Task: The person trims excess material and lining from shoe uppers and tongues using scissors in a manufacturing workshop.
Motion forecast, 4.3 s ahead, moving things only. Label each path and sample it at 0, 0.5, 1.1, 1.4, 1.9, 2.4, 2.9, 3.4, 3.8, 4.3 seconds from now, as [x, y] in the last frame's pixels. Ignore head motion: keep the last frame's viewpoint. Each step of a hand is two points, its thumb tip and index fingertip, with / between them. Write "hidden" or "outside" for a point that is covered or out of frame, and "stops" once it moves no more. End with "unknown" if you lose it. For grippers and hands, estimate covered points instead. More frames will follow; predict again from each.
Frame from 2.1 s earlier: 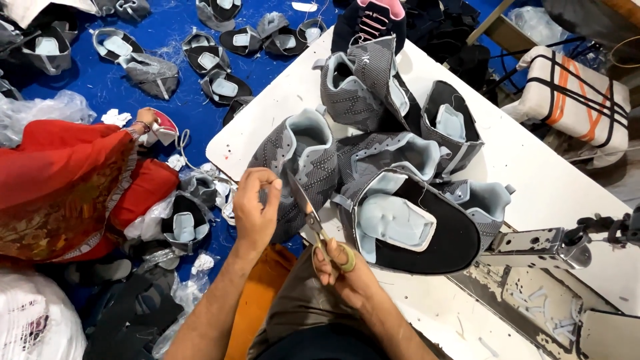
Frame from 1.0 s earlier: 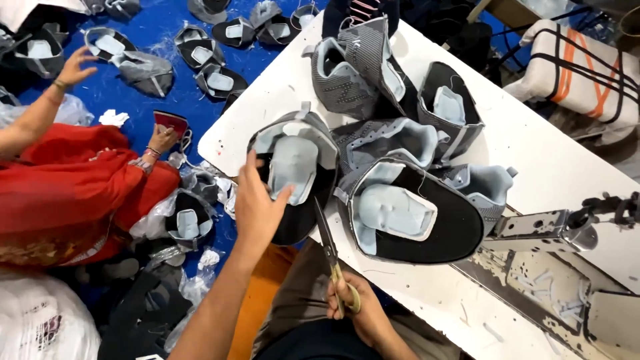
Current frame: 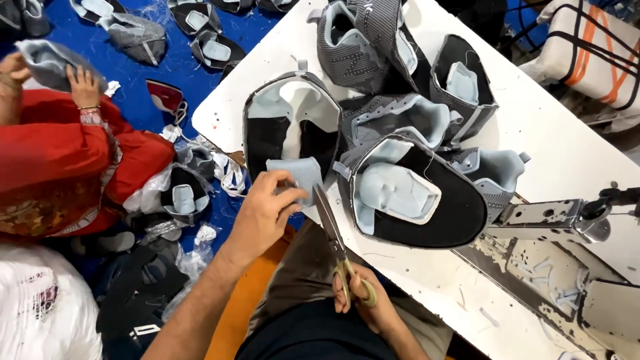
scissors with brass handles: [338, 250] [339, 246] [339, 244] [337, 245] [333, 239] [331, 231] [333, 230] [342, 235] [338, 241] [328, 245]
gray knit shoe upper: [292, 135] [290, 129] [288, 127] [289, 129] [290, 127] [287, 127] [287, 129] [288, 129] [273, 123] [285, 155]
left hand: [297, 208]/[302, 195] [294, 187]/[293, 184] [294, 187]/[294, 185] [290, 179]/[282, 178] [289, 178]/[282, 178] [280, 173]/[278, 178] [266, 177]/[254, 157] [317, 191]/[286, 148] [232, 172]/[231, 156] [250, 190]/[226, 172]
right hand: [358, 276]/[339, 289] [357, 269]/[339, 284] [359, 264]/[340, 280] [364, 267]/[341, 283] [363, 258]/[340, 277] [368, 250]/[339, 270] [352, 251]/[333, 266] [357, 266]/[332, 268] [352, 282]/[332, 276] [342, 275]/[327, 280]

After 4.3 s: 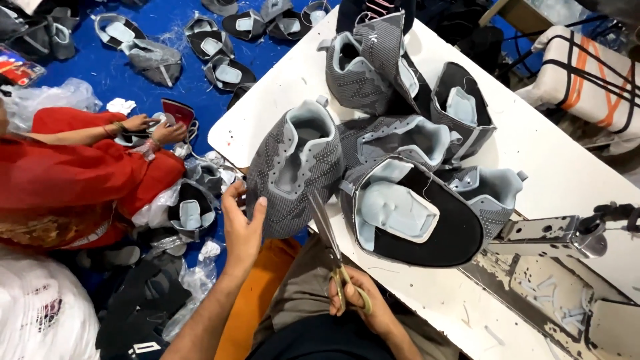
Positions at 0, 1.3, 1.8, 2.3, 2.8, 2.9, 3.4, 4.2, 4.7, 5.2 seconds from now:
scissors with brass handles: [335, 256] [336, 251] [336, 254] [324, 241] [333, 240] [336, 237] [317, 214] [356, 258] [420, 279] [436, 302]
gray knit shoe upper: [295, 168] [307, 166] [307, 162] [308, 164] [305, 164] [304, 162] [308, 158] [309, 166] [338, 157] [338, 157]
gray knit shoe upper: [410, 212] [410, 212] [410, 212] [410, 212] [410, 212] [410, 212] [410, 212] [410, 212] [410, 212] [539, 167]
left hand: [261, 201]/[238, 184] [257, 166]/[255, 162] [295, 181]/[285, 176] [291, 183]/[284, 178] [293, 179]/[284, 176] [291, 178]/[283, 172] [300, 189]/[288, 163] [298, 197]/[264, 177] [353, 224]/[348, 197] [488, 123]/[522, 110]
right hand: [349, 285]/[334, 291] [342, 275]/[336, 286] [365, 275]/[339, 291] [352, 258]/[330, 276] [348, 268]/[334, 280] [341, 261]/[332, 275] [311, 257]/[318, 229] [344, 293]/[344, 286] [393, 303]/[395, 295] [410, 318]/[413, 311]

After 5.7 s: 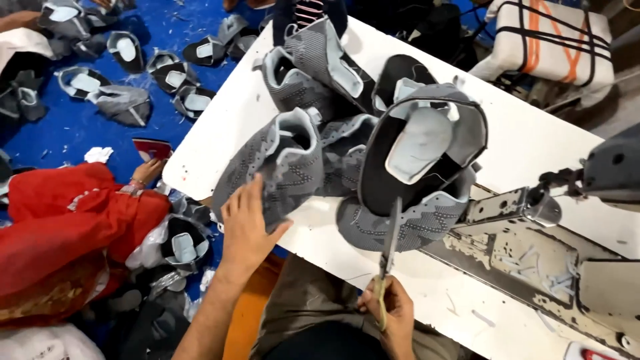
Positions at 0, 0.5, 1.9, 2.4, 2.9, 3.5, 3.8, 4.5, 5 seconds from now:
scissors with brass handles: [386, 262] [360, 262] [321, 254] [323, 257] [344, 258] [349, 267] [351, 264] [338, 260] [354, 252]
gray knit shoe upper: [275, 168] [293, 194] [301, 202] [301, 201] [296, 203] [295, 191] [284, 205] [294, 210] [297, 209]
left hand: [288, 218]/[260, 177] [249, 199]/[243, 183] [289, 220]/[279, 215] [289, 217]/[278, 211] [289, 216]/[278, 201] [277, 224]/[273, 222] [260, 210]/[255, 198] [311, 205]/[298, 191] [306, 201]/[303, 197]
right hand: [367, 291]/[370, 289] [350, 294]/[358, 293] [342, 271]/[330, 288] [349, 278]/[332, 293] [360, 291]/[346, 299] [335, 297]/[352, 287] [342, 298]/[358, 300] [335, 288]/[339, 292] [364, 273]/[357, 286]

